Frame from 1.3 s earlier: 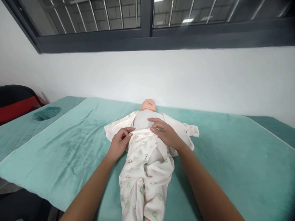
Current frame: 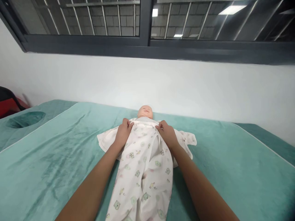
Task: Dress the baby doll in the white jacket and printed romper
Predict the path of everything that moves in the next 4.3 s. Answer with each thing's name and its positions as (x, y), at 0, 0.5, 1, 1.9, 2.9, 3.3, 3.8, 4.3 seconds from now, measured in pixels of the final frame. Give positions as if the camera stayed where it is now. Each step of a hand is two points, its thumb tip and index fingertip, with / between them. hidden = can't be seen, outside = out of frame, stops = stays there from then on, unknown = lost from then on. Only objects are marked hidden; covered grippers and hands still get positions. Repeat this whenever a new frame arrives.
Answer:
white printed romper: (143, 169) (146, 163) (145, 166) (146, 165) (145, 164) (145, 165) (144, 164) (146, 160)
left hand: (133, 124)/(129, 127) (132, 135)/(132, 141) (131, 138)/(131, 138) (133, 136)/(131, 137) (133, 130)/(134, 128) (134, 128)/(137, 127) (132, 125)/(134, 127) (131, 121)/(131, 121)
right hand: (157, 127)/(160, 129) (161, 134)/(162, 139) (160, 137)/(160, 138) unknown

